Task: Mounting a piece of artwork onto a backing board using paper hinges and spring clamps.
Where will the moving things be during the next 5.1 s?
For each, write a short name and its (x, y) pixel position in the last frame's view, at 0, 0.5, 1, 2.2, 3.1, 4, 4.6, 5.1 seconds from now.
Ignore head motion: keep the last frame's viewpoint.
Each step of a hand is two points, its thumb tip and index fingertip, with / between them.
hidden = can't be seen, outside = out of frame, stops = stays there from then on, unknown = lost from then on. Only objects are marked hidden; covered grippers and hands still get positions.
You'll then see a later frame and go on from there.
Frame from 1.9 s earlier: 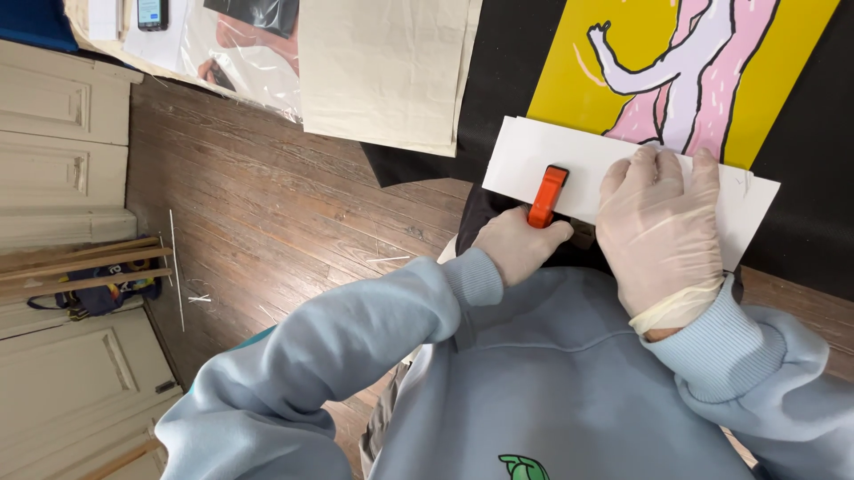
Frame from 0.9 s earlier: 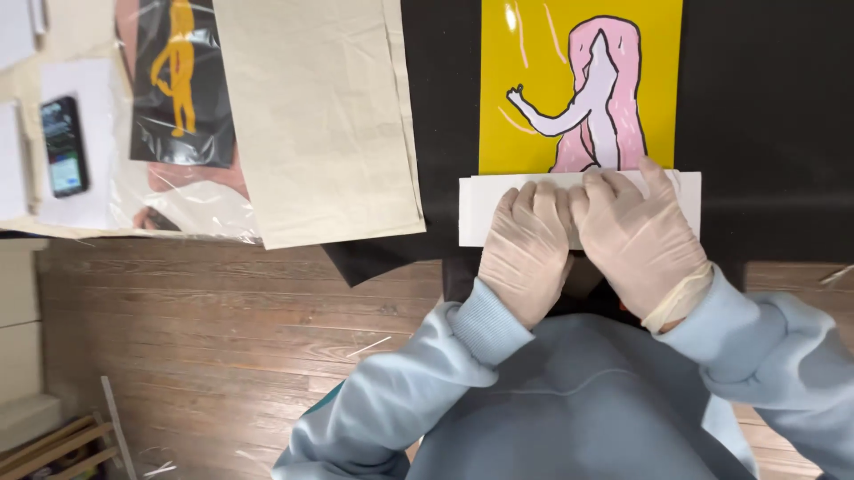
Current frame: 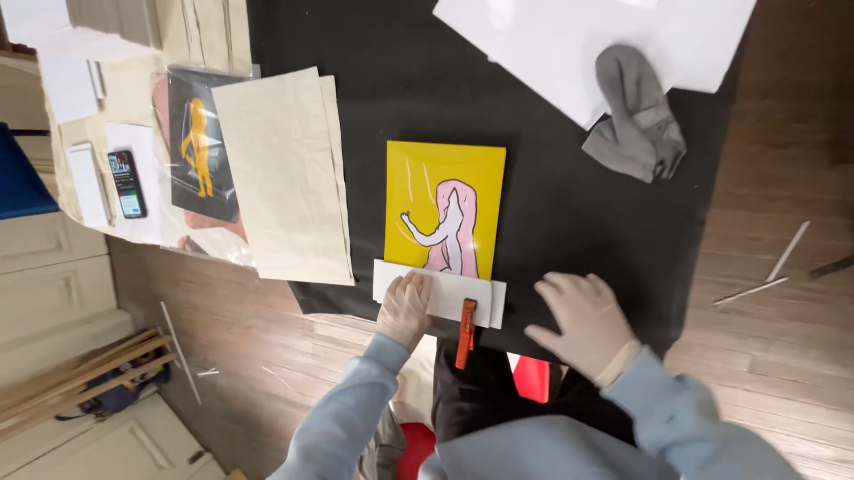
white paper sheet: (627, 40) (627, 40) outside (447, 175) (453, 168) (444, 173) stops
gray cloth: (636, 117) (636, 117) (636, 117) (636, 117) (636, 117) (624, 133) (469, 167) (409, 148)
left hand: (425, 306)/(426, 269) (432, 300)/(431, 283) (427, 303)/(433, 278) (435, 307)/(438, 282) (454, 282)/(440, 265) (447, 212)/(422, 175) (439, 208)/(412, 179) (451, 211)/(421, 187)
right hand: (525, 324)/(535, 279) (503, 281)/(498, 249) outside (519, 156)/(500, 115) (479, 213)/(444, 176) (622, 136)/(618, 91) (472, 181)/(451, 178) (416, 167)/(391, 164)

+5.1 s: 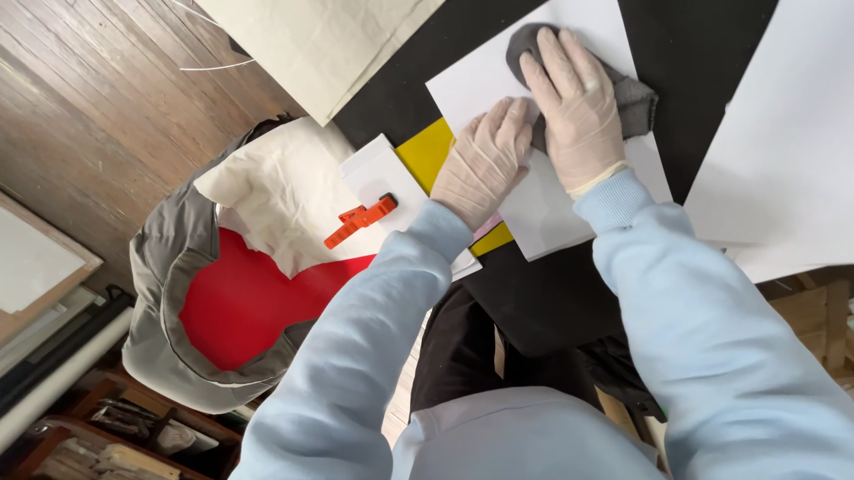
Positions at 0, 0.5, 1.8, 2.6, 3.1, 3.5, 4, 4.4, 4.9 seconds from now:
yellow artwork with pink figure: (427, 153) (427, 153) (427, 153) (427, 153) (427, 153) (427, 153) (538, 191) (545, 200) (517, 218)
folded white paper strip: (394, 189) (394, 189) (394, 189) (394, 189) (394, 189) (434, 234) (435, 225) (433, 223) (420, 206)
orange spring clamp: (360, 220) (360, 220) (360, 220) (360, 220) (360, 220) (360, 220) (391, 241) (396, 249) (369, 239)
white paper sheet: (547, 120) (547, 120) (547, 120) (547, 120) (547, 120) (569, 138) hidden hidden hidden
gray cloth: (580, 87) (616, 199) (579, 103) (752, 251) stops
left hand: (522, 172)/(527, 121) (518, 168)/(519, 121) (521, 172)/(524, 117) (509, 167)/(514, 115) (425, 283)/(403, 274) (432, 252)/(427, 248) (430, 244)/(425, 246) (429, 246)/(425, 243) (419, 232)/(415, 226)
right hand: (546, 93)/(529, 58) (601, 208)/(581, 178) (549, 102)/(534, 68) (640, 216)/(685, 170) (578, 224)/(612, 181) (575, 213)/(670, 140) unknown

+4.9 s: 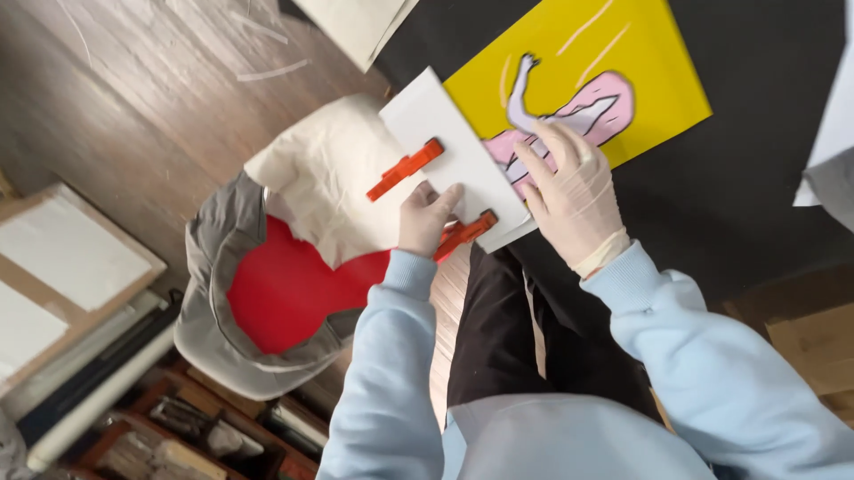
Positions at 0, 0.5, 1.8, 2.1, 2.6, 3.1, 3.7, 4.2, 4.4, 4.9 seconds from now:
yellow artwork with pink figure: (574, 107) (591, 111) (558, 98) (541, 99) (548, 105) (545, 94) (549, 105) (610, 118) (634, 97) (630, 111)
folded white paper strip: (456, 160) (477, 153) (465, 123) (453, 131) (466, 172) (461, 162) (463, 168) (443, 186) (360, 195) outside
orange spring clamp: (404, 168) (406, 160) (410, 158) (397, 163) (362, 235) (808, 54) outside stops
orange spring clamp: (464, 235) (479, 231) (704, 217) stops
left hand: (455, 183)/(451, 183) (474, 187)/(470, 185) (469, 184)/(468, 169) (471, 197)/(456, 180) (478, 202)/(477, 195) (473, 179)/(448, 168) (455, 186)/(452, 169) (430, 196)/(432, 181) (355, 208)/(356, 197) outside
right hand: (524, 183)/(517, 142) (435, 259)/(439, 238) (370, 236)/(355, 183) (370, 216)/(390, 195) (341, 294)/(341, 278) (784, 40)/outside (659, 88)/(701, 43) (769, 107)/(765, 63) (785, 76)/(773, 42) (726, 60)/(731, 36)

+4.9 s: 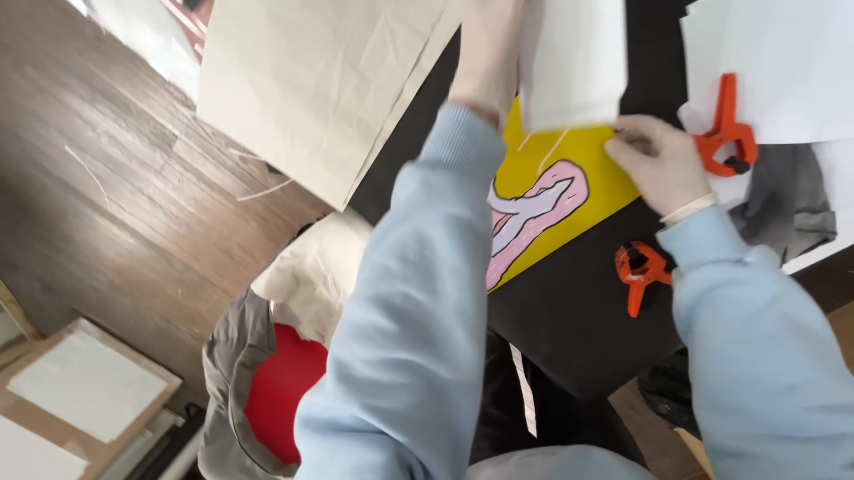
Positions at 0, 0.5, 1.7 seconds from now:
yellow artwork with pink figure: (540, 200) (514, 205) (490, 219)
left hand: (498, 35)/(498, 6) (439, 285)/(409, 272) (443, 295)/(481, 283)
right hand: (610, 146)/(612, 126) (609, 166)/(612, 143) (500, 317)/(509, 296)

